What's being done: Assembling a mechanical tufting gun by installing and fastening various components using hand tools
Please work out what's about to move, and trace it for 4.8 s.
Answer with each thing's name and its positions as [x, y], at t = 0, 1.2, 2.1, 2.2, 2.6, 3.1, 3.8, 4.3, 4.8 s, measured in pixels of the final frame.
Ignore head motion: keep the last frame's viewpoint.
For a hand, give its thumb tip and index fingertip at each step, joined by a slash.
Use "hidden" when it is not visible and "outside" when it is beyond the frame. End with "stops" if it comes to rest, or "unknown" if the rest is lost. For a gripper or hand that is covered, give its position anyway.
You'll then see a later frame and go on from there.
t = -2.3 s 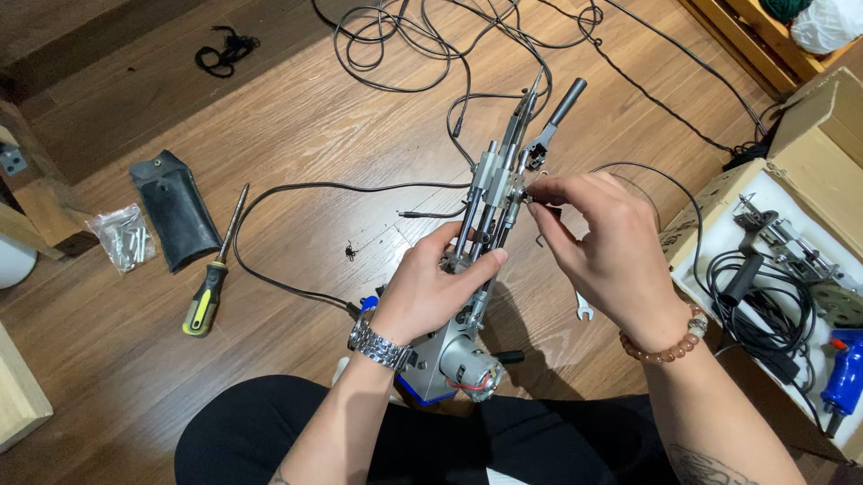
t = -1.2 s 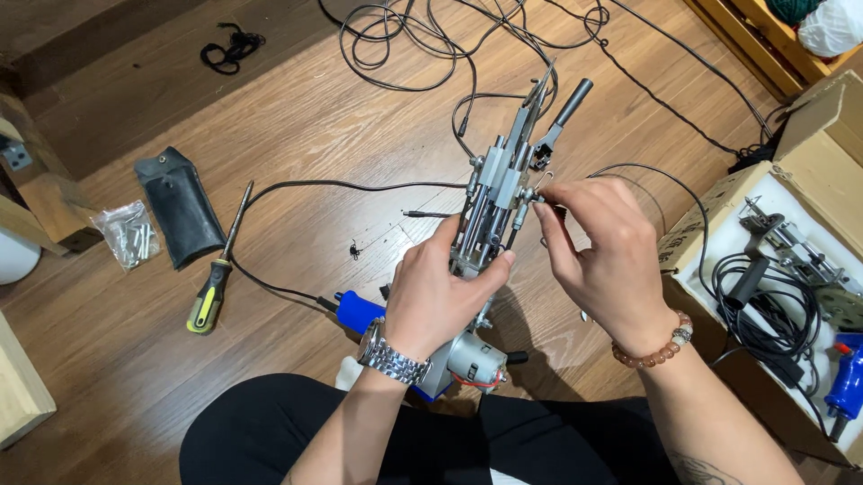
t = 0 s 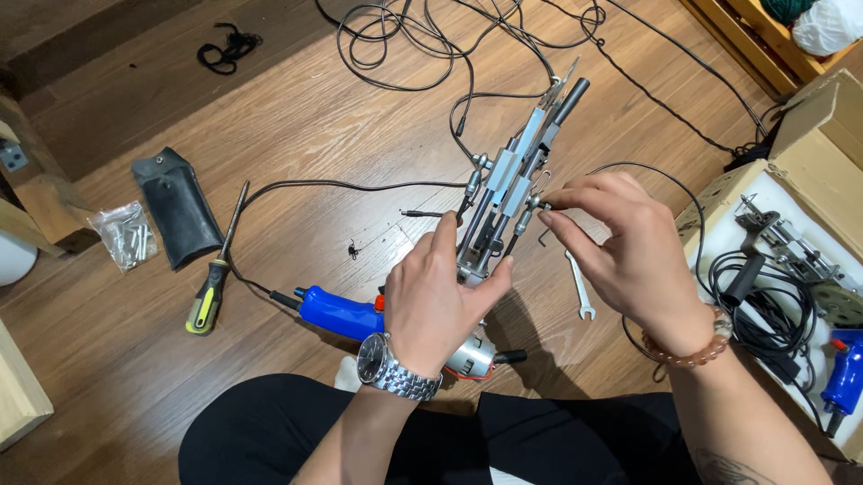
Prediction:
right hand: [544, 219]/[546, 204] [547, 216]/[550, 209] [545, 217]/[546, 202] [545, 213]/[548, 201] [542, 213]/[546, 201] [543, 214]/[548, 201] [533, 231]/[543, 196] [531, 235]/[547, 190] [542, 216]/[554, 203]

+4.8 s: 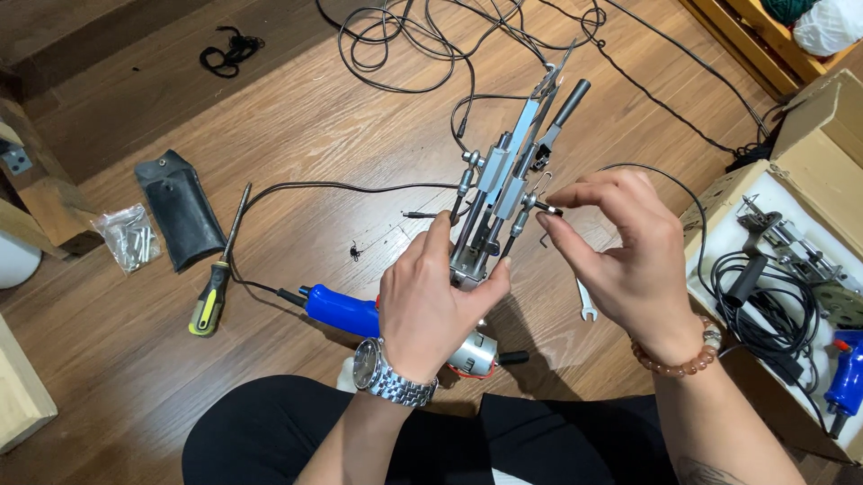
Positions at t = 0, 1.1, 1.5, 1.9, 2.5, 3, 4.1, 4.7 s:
small silver nut: [552, 210] hidden hidden hidden [553, 210] [552, 210] [554, 213] [573, 213]
left hand: [502, 266]/[444, 213] [500, 264]/[442, 212] [501, 264]/[441, 213] [503, 265]/[442, 212] [501, 265]/[443, 212] [503, 266]/[441, 213] [501, 265]/[447, 219] [494, 262]/[444, 231]
right hand: [543, 217]/[554, 203] [546, 217]/[551, 203] [548, 220]/[547, 206] [539, 230]/[552, 199] [545, 222]/[546, 203] [530, 240]/[553, 191] [548, 219]/[558, 211] [562, 222]/[572, 210]

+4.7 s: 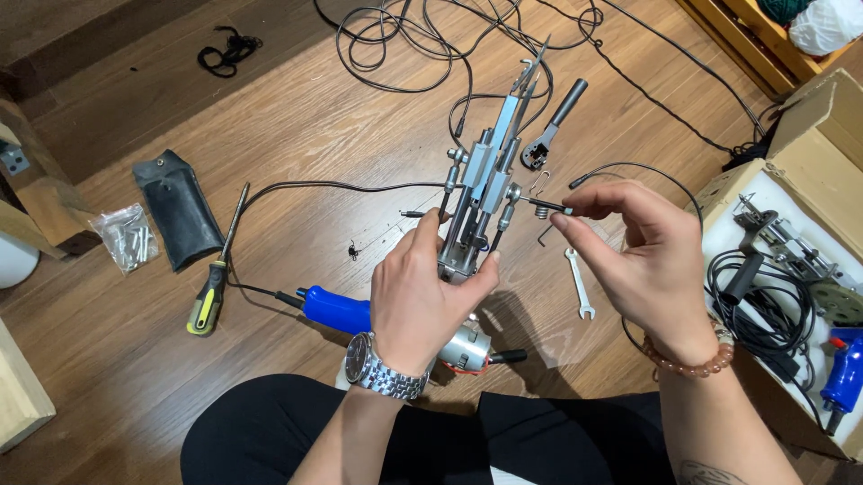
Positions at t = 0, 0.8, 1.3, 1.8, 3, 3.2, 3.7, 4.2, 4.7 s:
tufting gun with blue handle: [461, 256] [456, 261] [462, 268] [462, 268] [488, 285] [490, 291] stops
black threaded bolt: [549, 206] [581, 214] [582, 220] [578, 224] [577, 248] [577, 250] hidden hidden hidden
metal torsion spring: [542, 213] [531, 213] [533, 250] [533, 249] [559, 267] [556, 282] [533, 280] [516, 279] [530, 277]
small silver nut: [568, 210] [600, 209] [604, 213] [594, 220] [583, 246] [582, 248] hidden hidden hidden
left hand: [490, 259]/[440, 229] [476, 258]/[456, 271] [475, 284]/[483, 270] [476, 281]/[485, 263] [524, 298]/[497, 293] [537, 295]/[498, 290] [531, 298]/[496, 290] [520, 291]/[489, 286] [513, 288]/[488, 288]
right hand: [557, 220]/[567, 207] [594, 228]/[597, 199] [595, 232]/[599, 203] [578, 236]/[601, 200] [571, 247]/[558, 252] [551, 254]/[542, 254] [527, 265]/[530, 261] [517, 270]/[517, 265] [524, 260]/[520, 258]

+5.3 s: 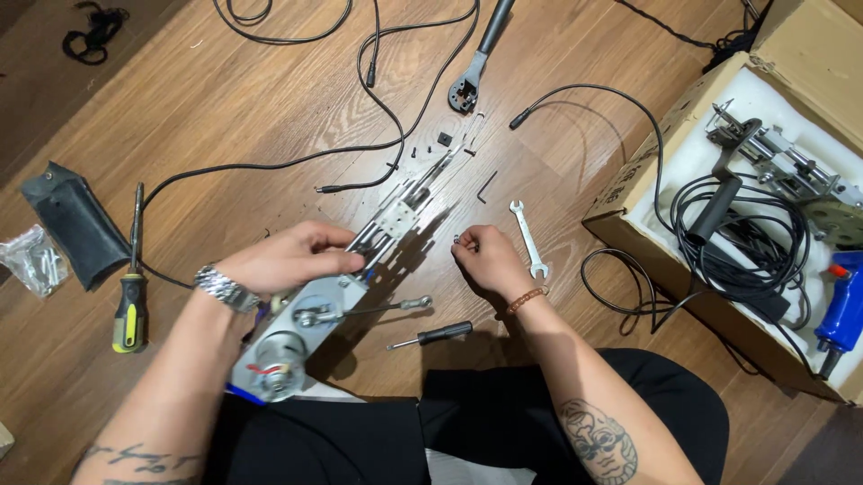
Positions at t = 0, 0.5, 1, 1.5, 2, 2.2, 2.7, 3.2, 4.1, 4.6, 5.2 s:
tufting gun with blue handle: [344, 276] [312, 281] [351, 285] [384, 287] [390, 279] [393, 279] [392, 276] [395, 276] [399, 278] [387, 261] [387, 261]
black threaded bolt: hidden hidden hidden hidden hidden hidden hidden [449, 226] [462, 214] [456, 244] [453, 261]
metal torsion spring: [458, 240] [458, 243] [470, 255] hidden hidden hidden hidden [455, 252] stops
small silver nut: hidden hidden hidden hidden hidden hidden hidden [453, 226] [463, 214] [459, 243] [484, 247]
left hand: [355, 257]/[365, 267] [322, 270]/[339, 274] [362, 277]/[355, 280] [413, 271]/[393, 264] [416, 272]/[391, 262] [411, 268]/[390, 262] [408, 265]/[387, 262] [409, 266]/[386, 263] [424, 270]/[388, 257] [445, 258]/[453, 241] [445, 266]/[458, 256]
right hand: [454, 250]/[459, 252] [451, 254]/[459, 249] [453, 263]/[474, 241] [442, 294]/[424, 258] [432, 255]/[431, 235] [430, 249]/[434, 236] [430, 256]/[435, 234] [447, 238]/[448, 214] [462, 225]/[459, 210] [453, 253]/[458, 232] [480, 255]/[481, 235]

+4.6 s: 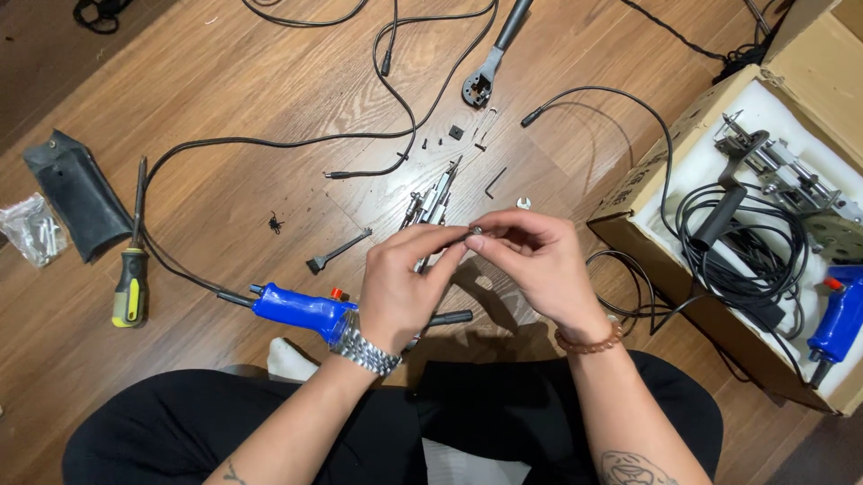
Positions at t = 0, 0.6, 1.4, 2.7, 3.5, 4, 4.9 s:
tufting gun with blue handle: [409, 256] [409, 256] [409, 256] [407, 260] [406, 275] [380, 270] [324, 298]
black threaded bolt: [472, 232] [471, 247] [448, 221] [448, 237] [463, 224] [466, 212] [404, 237]
small silver nut: [476, 230] [506, 236] [498, 225] hidden [450, 273] stops
left hand: [461, 246]/[470, 229] [463, 252]/[476, 243] [441, 228]/[466, 225] [433, 251]/[409, 205] [414, 309]/[384, 253] [369, 280]/[366, 255] [289, 338]/[320, 315]
right hand: [468, 241]/[474, 220] [498, 243]/[500, 223] [494, 233]/[498, 213] [456, 244]/[451, 232] [470, 233]/[470, 223] [476, 220]/[472, 204] [414, 246]/[405, 237]

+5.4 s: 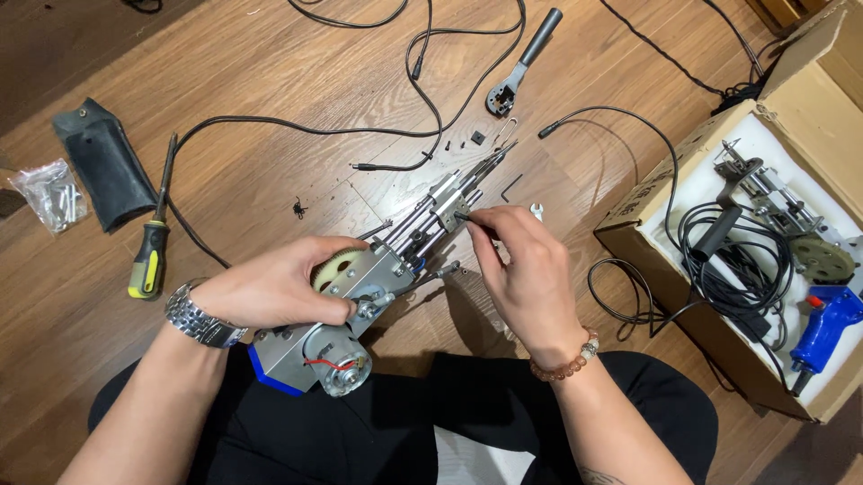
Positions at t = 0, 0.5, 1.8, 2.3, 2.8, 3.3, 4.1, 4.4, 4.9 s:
left hand: [350, 316]/[374, 293] [374, 334]/[381, 277] [383, 330]/[379, 289] [391, 331]/[377, 291] [387, 325]/[377, 289] [385, 328]/[374, 291] [378, 327]/[374, 289] [380, 328]/[372, 293] [388, 322]/[370, 262]
right hand: [476, 227]/[470, 220] [475, 221]/[474, 233] [468, 226]/[467, 233] [462, 227]/[461, 228] [463, 228]/[461, 223] [458, 225]/[458, 232] [450, 228]/[456, 216] [455, 228]/[456, 224] [457, 218]/[456, 216]

